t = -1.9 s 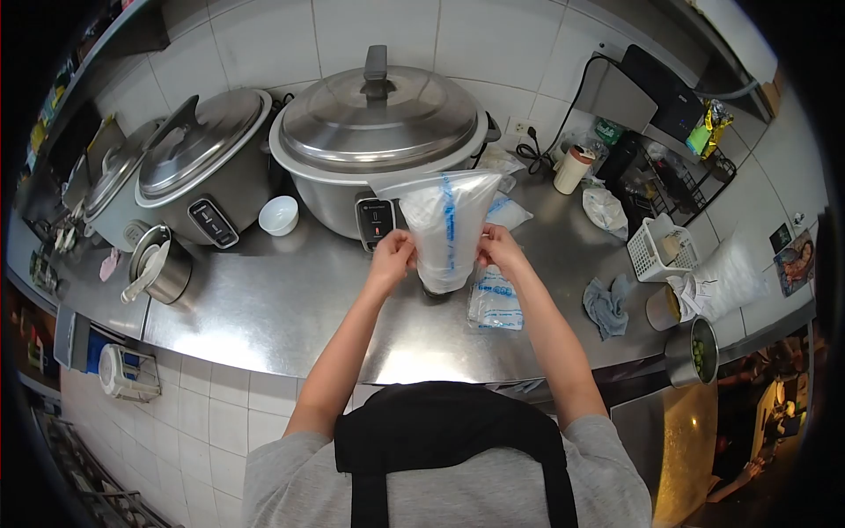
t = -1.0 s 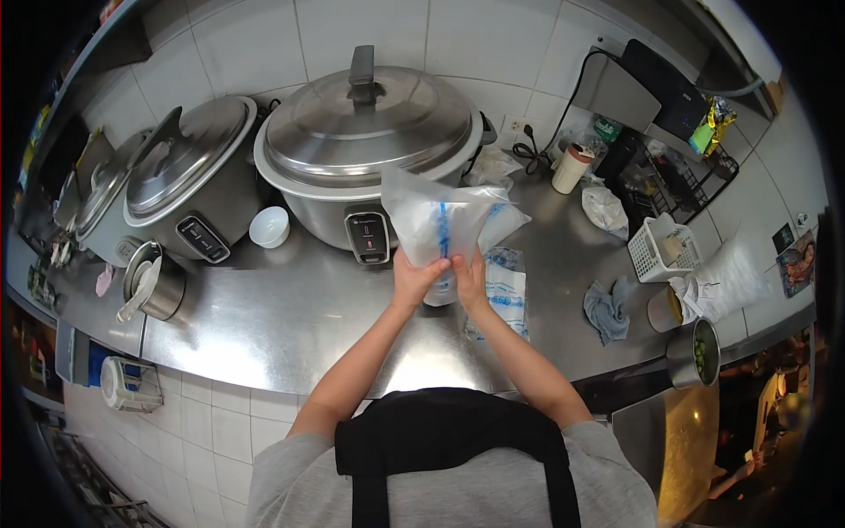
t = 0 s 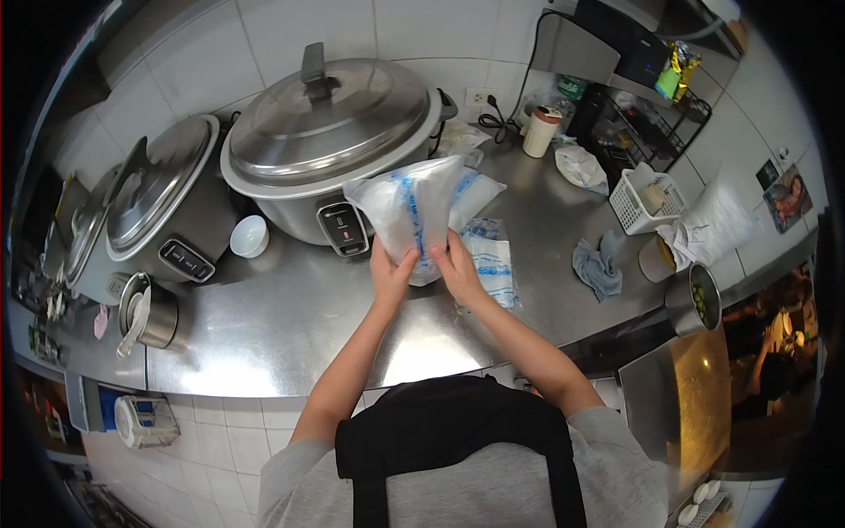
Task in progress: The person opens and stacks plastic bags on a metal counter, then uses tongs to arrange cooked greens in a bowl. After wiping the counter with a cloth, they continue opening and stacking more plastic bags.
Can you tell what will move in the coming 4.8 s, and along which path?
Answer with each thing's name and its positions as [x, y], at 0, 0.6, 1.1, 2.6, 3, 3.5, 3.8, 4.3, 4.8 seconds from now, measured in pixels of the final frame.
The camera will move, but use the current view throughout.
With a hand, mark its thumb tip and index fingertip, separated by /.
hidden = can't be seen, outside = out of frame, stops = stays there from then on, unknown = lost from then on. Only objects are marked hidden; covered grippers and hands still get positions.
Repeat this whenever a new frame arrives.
clear plastic bag with blue print: hidden hidden hidden [507, 292] [400, 276] [380, 310] [409, 339] [438, 323] [413, 283]
left hand: [416, 247]/[396, 227] [459, 333]/[467, 320] [468, 287]/[484, 265] [526, 260]/[522, 205] [384, 244]/[393, 248] [332, 301]/[329, 293] [407, 321]/[402, 306] [432, 312]/[412, 307] [372, 231]/[378, 259]
right hand: [438, 244]/[443, 222] [603, 286]/[607, 279] [485, 299]/[487, 291] [565, 266]/[557, 266] [509, 282]/[481, 231] [431, 276]/[430, 278] [421, 300]/[428, 295] [465, 267]/[461, 264] [488, 205]/[477, 203]

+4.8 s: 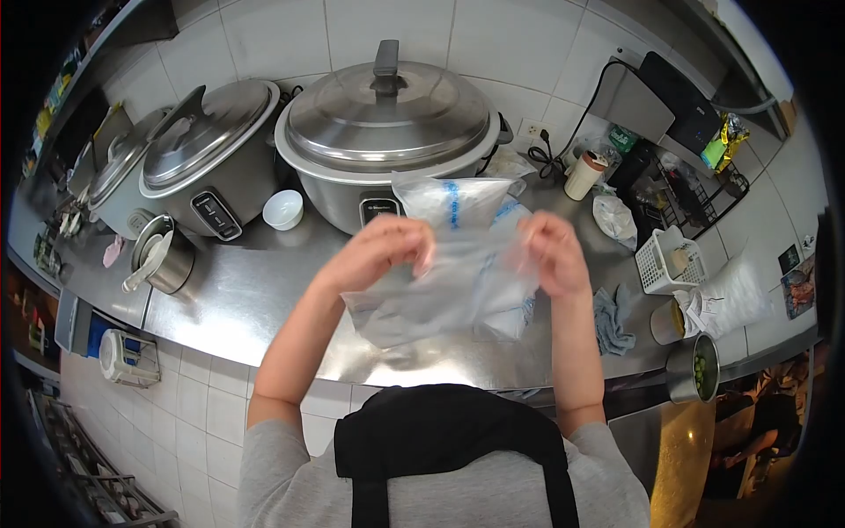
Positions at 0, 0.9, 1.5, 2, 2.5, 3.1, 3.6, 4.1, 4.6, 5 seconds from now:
clear plastic bag with blue print: [442, 290] [452, 223] [451, 183] [454, 212] [456, 231] [444, 230] stops
clear plastic bag with blue print: hidden hidden hidden hidden hidden hidden hidden [514, 330] [448, 337] [398, 332]
blue-printed pack of plastic bags: [515, 306] [515, 306] [515, 306] [515, 306] [515, 306] [515, 306] [525, 287] [533, 286] [524, 290] [524, 290]
left hand: [420, 231]/[417, 259] [415, 239]/[425, 242] [427, 196]/[410, 171] [469, 266]/[434, 232] [444, 240]/[409, 174] [446, 284]/[427, 249] [456, 331]/[462, 323] [497, 291]/[527, 320] [454, 326]/[475, 314] [385, 317]/[392, 289]
right hand: [529, 233]/[519, 229] [481, 226]/[477, 228] [520, 148]/[494, 140] [478, 237]/[463, 229] [488, 237]/[487, 202] [464, 277]/[468, 255] [498, 336]/[502, 330] [511, 353]/[516, 350] [519, 322]/[514, 305] [447, 324]/[452, 323]

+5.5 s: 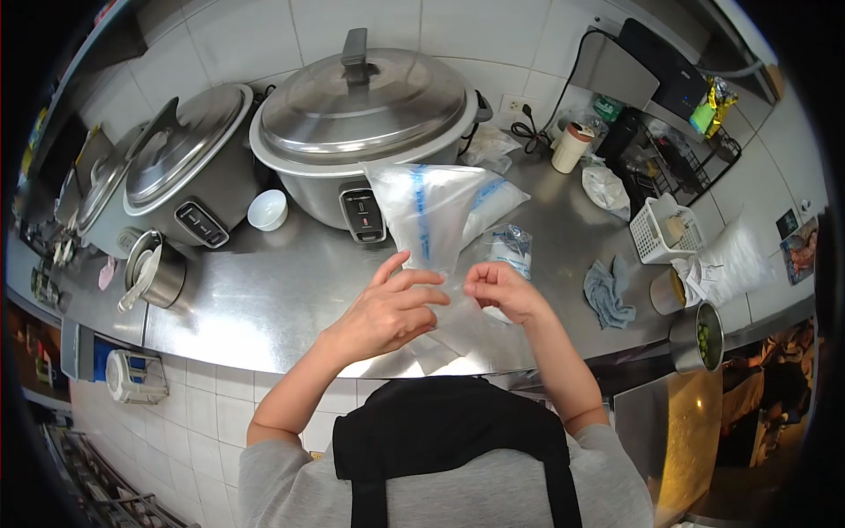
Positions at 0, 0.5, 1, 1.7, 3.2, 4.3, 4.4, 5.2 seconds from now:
clear plastic bag with blue print: [442, 327] [452, 339] [425, 244] [429, 227] [427, 216] [416, 214] stops
left hand: [431, 323]/[428, 317] [423, 314]/[418, 303] [392, 156]/[401, 164] [388, 223]/[404, 226] [437, 261]/[412, 231] [416, 274]/[419, 276] [418, 277]/[425, 276] [375, 273]/[380, 266]
right hand: [464, 287]/[466, 286] [483, 323]/[479, 312] [491, 162]/[485, 160] [460, 211]/[455, 211] [446, 256]/[454, 231] [447, 259]/[446, 263] [447, 262]/[446, 265] [454, 256]/[453, 261]

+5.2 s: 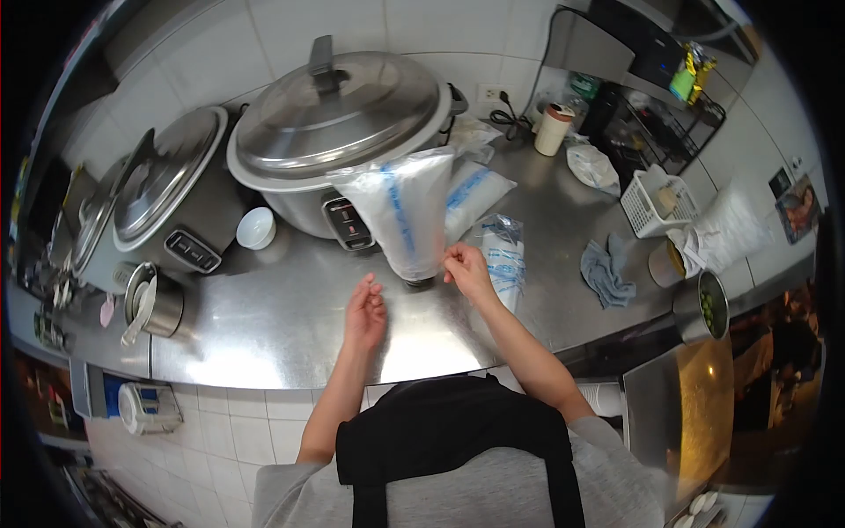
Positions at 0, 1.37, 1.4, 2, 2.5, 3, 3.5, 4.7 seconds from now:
clear plastic bag with blue print: hidden hidden hidden hidden [521, 281] [568, 298] [505, 295] [454, 301]
blue-printed pack of plastic bags: [502, 261] [505, 255] [504, 255] [506, 249] [518, 254] stops
left hand: [367, 279]/[371, 272] [473, 307]/[480, 279] [475, 307]/[482, 278] [473, 287]/[490, 258] [512, 289]/[517, 273] [504, 281]/[507, 255] [472, 298]/[472, 278] [443, 294]/[447, 286]
right hand: [444, 254]/[443, 258] [491, 294]/[493, 293] [491, 293]/[493, 292] [489, 293]/[493, 289] [527, 284]/[529, 283] [641, 267]/[637, 263] [571, 223]/[573, 237] [488, 273]/[490, 266]

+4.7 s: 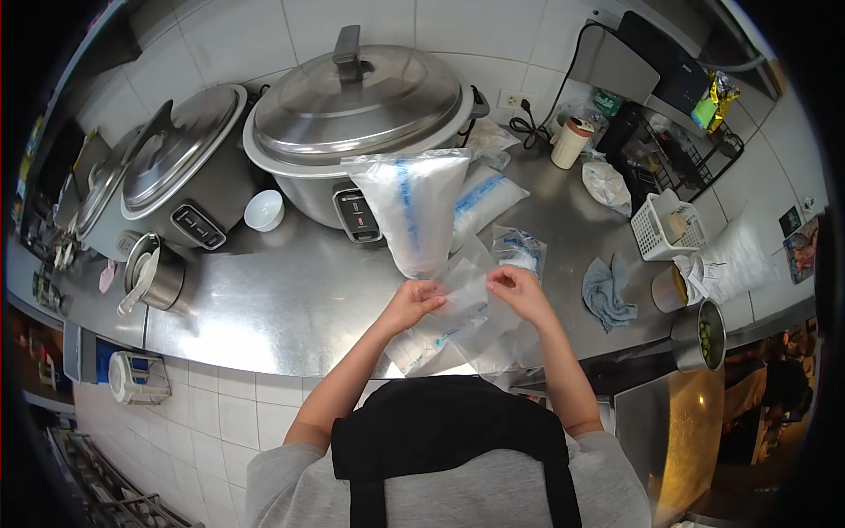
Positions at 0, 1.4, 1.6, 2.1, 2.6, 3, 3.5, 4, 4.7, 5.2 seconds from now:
clear plastic bag with blue print: [456, 304] [426, 331] [430, 252] [446, 242] [418, 213] [416, 210] stops
clear plastic bag with blue print: [491, 346] [491, 346] [491, 346] [491, 346] [491, 346] [491, 346] [491, 346] [491, 346] [475, 320] [473, 331]
left hand: [445, 296]/[450, 288] [389, 271]/[384, 269] [374, 154]/[367, 170] [373, 188]/[378, 195] [397, 239]/[399, 244] [372, 198]/[375, 176] [377, 175]/[375, 163] [428, 244]/[409, 220] [453, 323]/[453, 284] [459, 285]/[464, 288]
right hand: [493, 279]/[495, 273] [497, 268]/[498, 266] [489, 157]/[483, 156] [464, 179]/[455, 176] [451, 225]/[447, 226] [442, 212]/[433, 206] [478, 155]/[469, 138] [422, 257]/[439, 216] [489, 273]/[493, 267] [508, 303]/[505, 283]

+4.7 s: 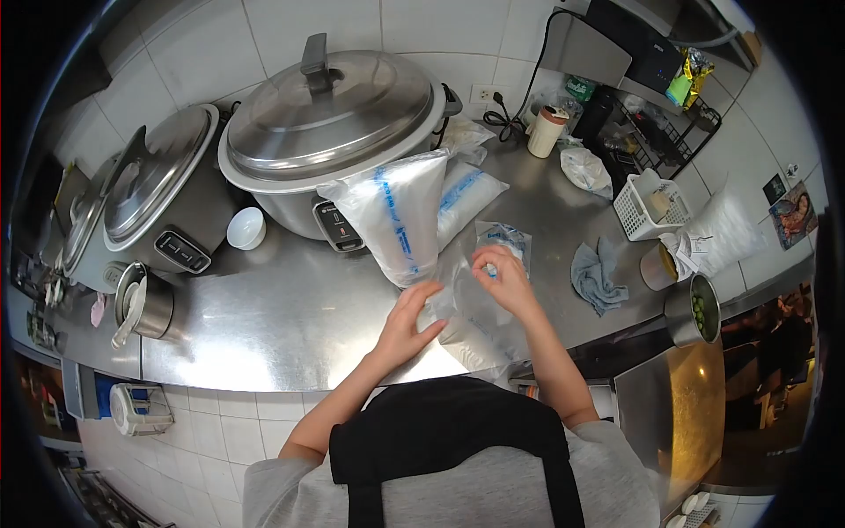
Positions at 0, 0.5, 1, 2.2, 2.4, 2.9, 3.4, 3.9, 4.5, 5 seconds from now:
clear plastic bag with blue print: [465, 319] [460, 331] [369, 330] [403, 355] [408, 351] [413, 304] [392, 236] [401, 230] [395, 208] [396, 218]
left hand: [444, 324]/[440, 285] [445, 286]/[451, 289] [300, 290]/[300, 288] [401, 306]/[407, 290] [384, 310]/[377, 305] [361, 285]/[355, 290] [341, 178]/[349, 181] [362, 230]/[369, 232] [391, 219]/[369, 192] [387, 243]/[364, 208]
right hand: [475, 271]/[479, 264] [496, 299]/[491, 279] [412, 308]/[414, 310] [427, 321]/[425, 314] [463, 312]/[452, 309] [476, 258]/[476, 258] [445, 148]/[444, 153] [431, 197]/[426, 199] [411, 207]/[408, 185] [431, 216]/[434, 179]

